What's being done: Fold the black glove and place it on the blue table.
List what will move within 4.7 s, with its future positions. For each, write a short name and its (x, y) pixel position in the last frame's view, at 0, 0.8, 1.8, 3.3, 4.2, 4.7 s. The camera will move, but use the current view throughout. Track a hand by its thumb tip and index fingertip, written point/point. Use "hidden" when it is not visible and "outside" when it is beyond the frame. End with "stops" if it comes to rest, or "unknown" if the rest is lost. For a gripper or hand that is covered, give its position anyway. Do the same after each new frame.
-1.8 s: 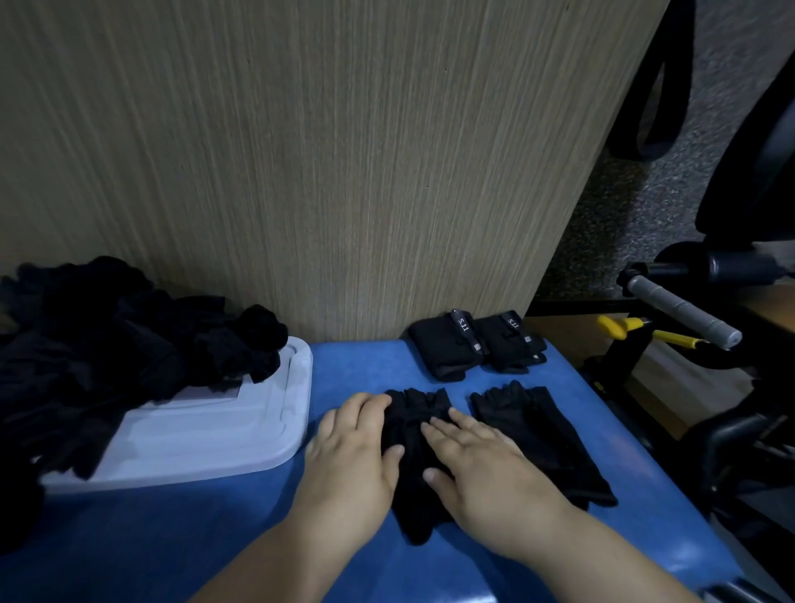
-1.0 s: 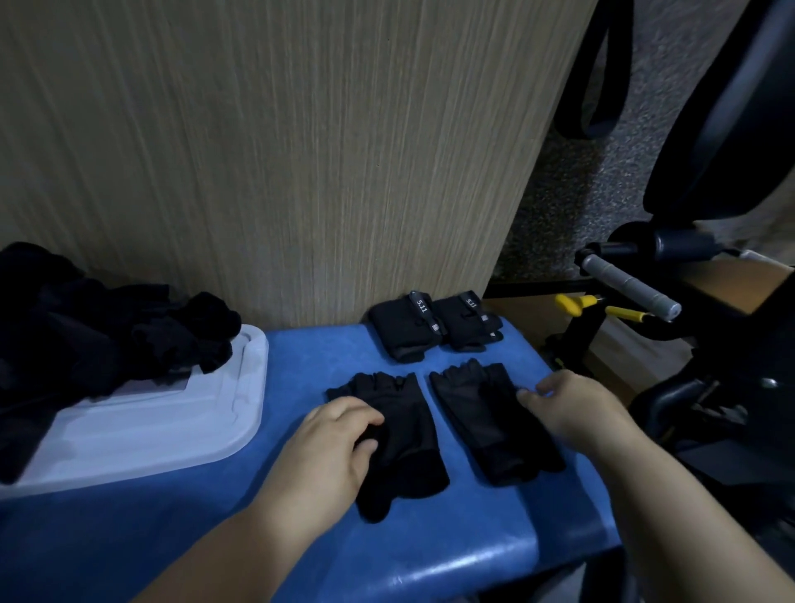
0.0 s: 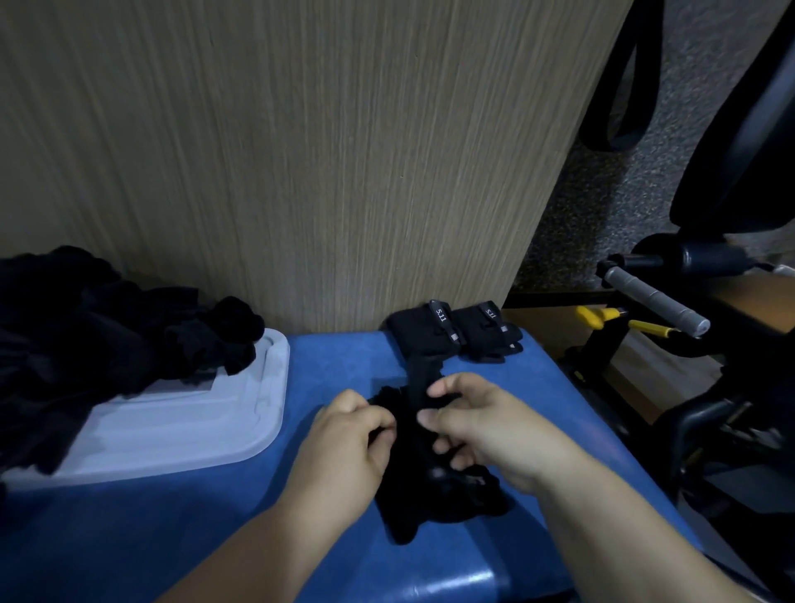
black fingerless glove: (405, 470) (400, 497) (398, 507) (415, 418) (394, 440) (394, 441)
black fingerless glove: (441, 448) (436, 447) (420, 459) (417, 415) (394, 436) (396, 441)
left hand: (394, 424)/(402, 424) (409, 414)/(397, 438) (404, 438)/(418, 397) (388, 428)/(392, 423) (376, 414)/(364, 362) (367, 417)/(360, 377)
right hand: (416, 419)/(425, 397) (446, 420)/(459, 420) (421, 445)/(407, 396) (454, 420)/(469, 448) (406, 429)/(393, 382) (416, 422)/(424, 406)

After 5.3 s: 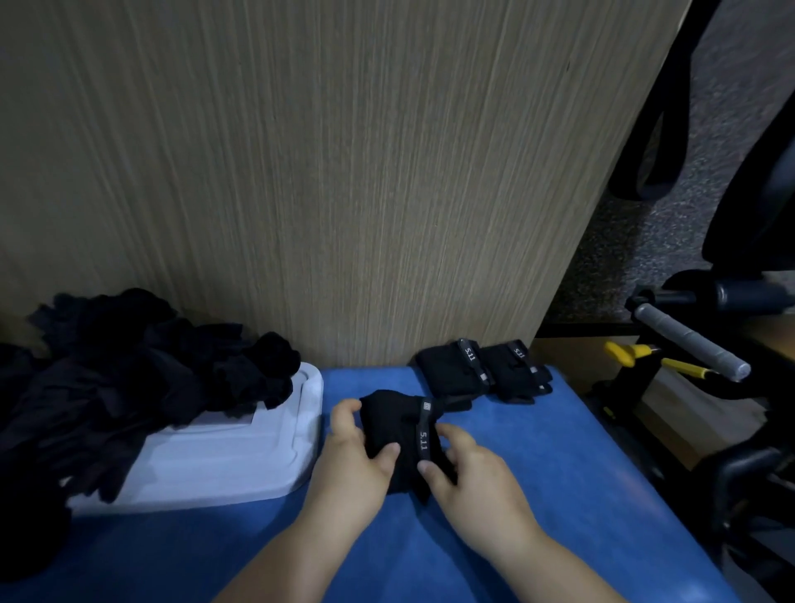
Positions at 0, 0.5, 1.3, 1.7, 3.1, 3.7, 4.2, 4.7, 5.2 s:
black fingerless glove: (401, 438) (387, 386) (402, 367) (408, 366) stops
black fingerless glove: (405, 438) (389, 385) (406, 366) (413, 366) stops
black fingerless glove: hidden hidden hidden hidden (226, 384) (311, 410) (403, 459) (390, 482) (441, 463)
left hand: (394, 439)/(367, 399) (372, 389)/(357, 357) (423, 384)/(425, 354) (437, 387)/(434, 357) (209, 408)/(207, 385) (275, 415)/(264, 386) (411, 504)/(399, 457) (395, 464)/(390, 446) (397, 468)/(403, 468)
right hand: (420, 453)/(432, 410) (403, 402)/(410, 363) (438, 381)/(444, 351) (458, 383)/(452, 350) (239, 405)/(247, 363) (326, 399)/(323, 414) (430, 426)/(426, 439) (436, 421)/(454, 438) (443, 437)/(433, 426)

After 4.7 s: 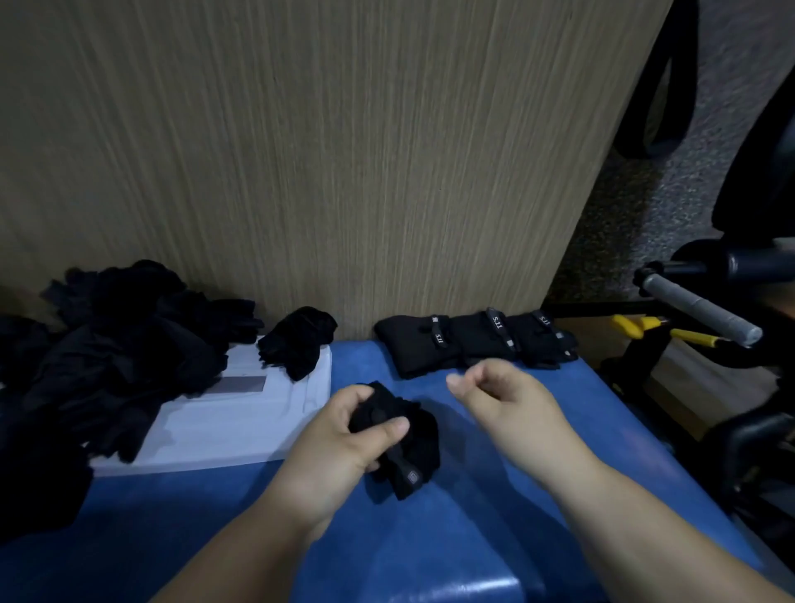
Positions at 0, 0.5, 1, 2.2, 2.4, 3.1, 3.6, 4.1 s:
black fingerless glove: (400, 438) (451, 420) (419, 451) (419, 465) (421, 463) (435, 459) (473, 467) (513, 463)
left hand: (405, 420)/(400, 404) (407, 425)/(413, 424) (395, 408)/(406, 402) (391, 444)/(399, 422) (400, 455)/(415, 432) (417, 462)/(435, 423) (460, 486)/(469, 434) (514, 472)/(511, 417)
right hand: (444, 378)/(463, 394) (452, 396)/(441, 385) (427, 402)/(414, 394) (417, 469)/(405, 423) (435, 485)/(417, 417) (444, 444)/(443, 411) (479, 445)/(470, 394) (528, 468)/(519, 412)

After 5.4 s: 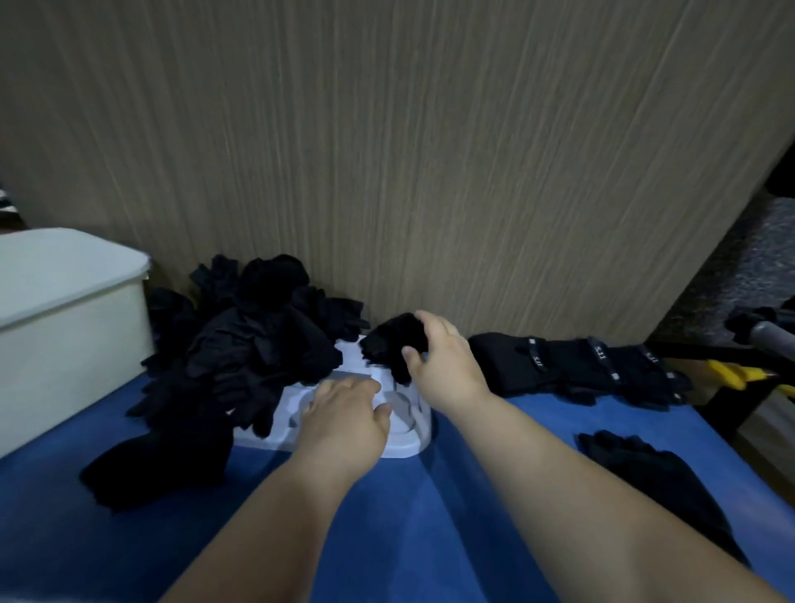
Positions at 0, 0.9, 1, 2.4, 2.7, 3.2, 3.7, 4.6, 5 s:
black fingerless glove: (395, 343) (499, 451) (515, 451) (541, 427) (562, 424) (568, 430) (565, 443) (580, 412) (527, 417)
left hand: (385, 391)/(377, 368) (475, 441)/(479, 421) (488, 434)/(495, 422) (529, 411)/(523, 401) (532, 419)/(547, 403) (570, 440)/(570, 425) (539, 438)/(548, 436) (548, 408)/(565, 488) (506, 392)/(535, 396)
right hand: (407, 343)/(417, 307) (511, 447)/(513, 415) (537, 452)/(535, 419) (553, 452)/(556, 409) (567, 442)/(585, 416) (579, 437)/(584, 424) (580, 435)/(591, 421) (596, 414)/(598, 400) (574, 432)/(568, 410)

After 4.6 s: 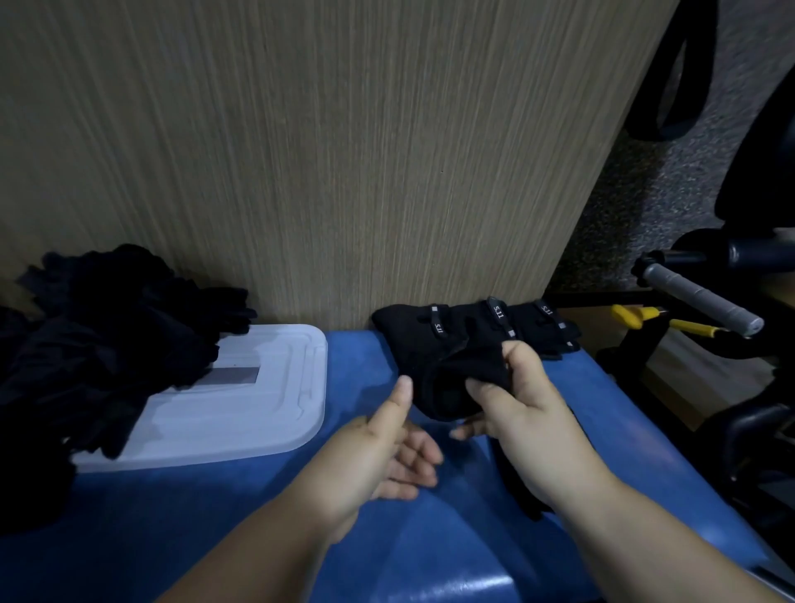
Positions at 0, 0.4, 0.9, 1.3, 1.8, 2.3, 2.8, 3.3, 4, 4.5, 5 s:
black fingerless glove: (519, 479) (519, 479) (519, 479) (519, 479) (519, 479) (519, 479) (519, 479) (544, 452) (484, 443) (468, 450) (463, 453)
black fingerless glove: (457, 377) (409, 389) (401, 404) (403, 398) (437, 438) (432, 446) (436, 452) (449, 457) (439, 479) (446, 487) (449, 489)
left hand: (410, 380)/(440, 457) (379, 368)/(412, 367) (378, 360)/(411, 369) (374, 372)/(403, 367) (406, 417)/(437, 408) (402, 406)/(404, 384) (434, 432)/(446, 405) (448, 457)/(468, 425) (425, 414)/(441, 425) (427, 412)/(405, 381) (436, 410)/(442, 379)
right hand: (466, 377)/(467, 364) (449, 399)/(442, 377) (457, 420)/(439, 418) (449, 391)/(467, 377) (461, 404)/(493, 426) (458, 419)/(470, 404) (434, 456)/(429, 439) (567, 421)/(606, 447) (518, 371)/(494, 386) (473, 425)/(484, 408) (466, 418)/(462, 389)

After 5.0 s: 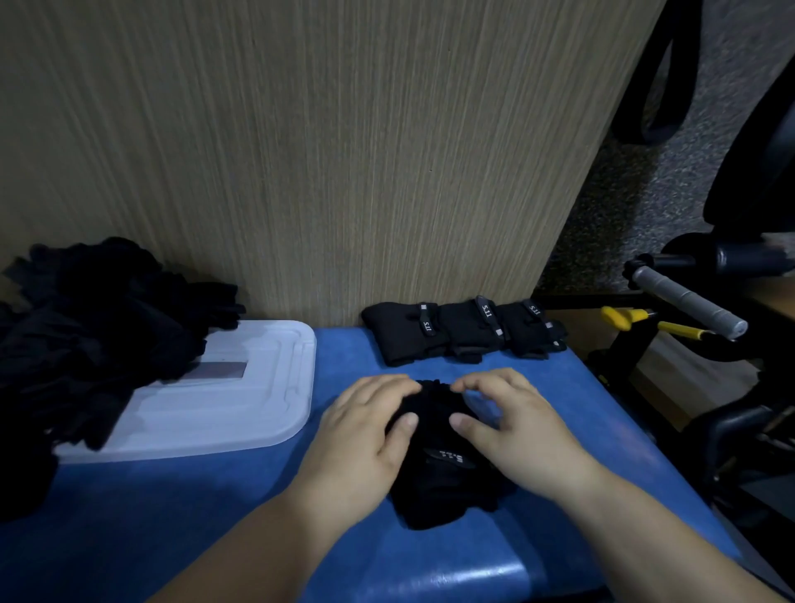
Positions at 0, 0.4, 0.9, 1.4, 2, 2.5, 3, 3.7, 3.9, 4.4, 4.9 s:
black fingerless glove: (443, 448) (433, 450) (438, 446) (438, 442) (425, 416) (423, 438) (419, 454) (370, 371) (352, 350) (343, 334) (350, 321)
black fingerless glove: (429, 482) (425, 488) (422, 482) (429, 449) (421, 416) (421, 443) (417, 456) (366, 370) (347, 350) (340, 335) (347, 320)
left hand: (419, 405)/(426, 375) (415, 453)/(425, 401) (378, 465)/(421, 399) (402, 446)/(422, 434) (416, 445)/(401, 406) (397, 402)/(391, 396) (389, 404)/(362, 395) (351, 360)/(328, 326) (331, 343)/(312, 315) (323, 323)/(314, 296) (370, 329)/(364, 300)
right hand: (450, 414)/(447, 386) (440, 452)/(429, 401) (503, 434)/(466, 398) (474, 479)/(449, 432) (443, 413)/(444, 423) (432, 428)/(416, 373) (429, 433)/(442, 416) (398, 374)/(409, 337) (375, 346)/(391, 306) (353, 320)/(361, 306) (388, 321)/(385, 299)

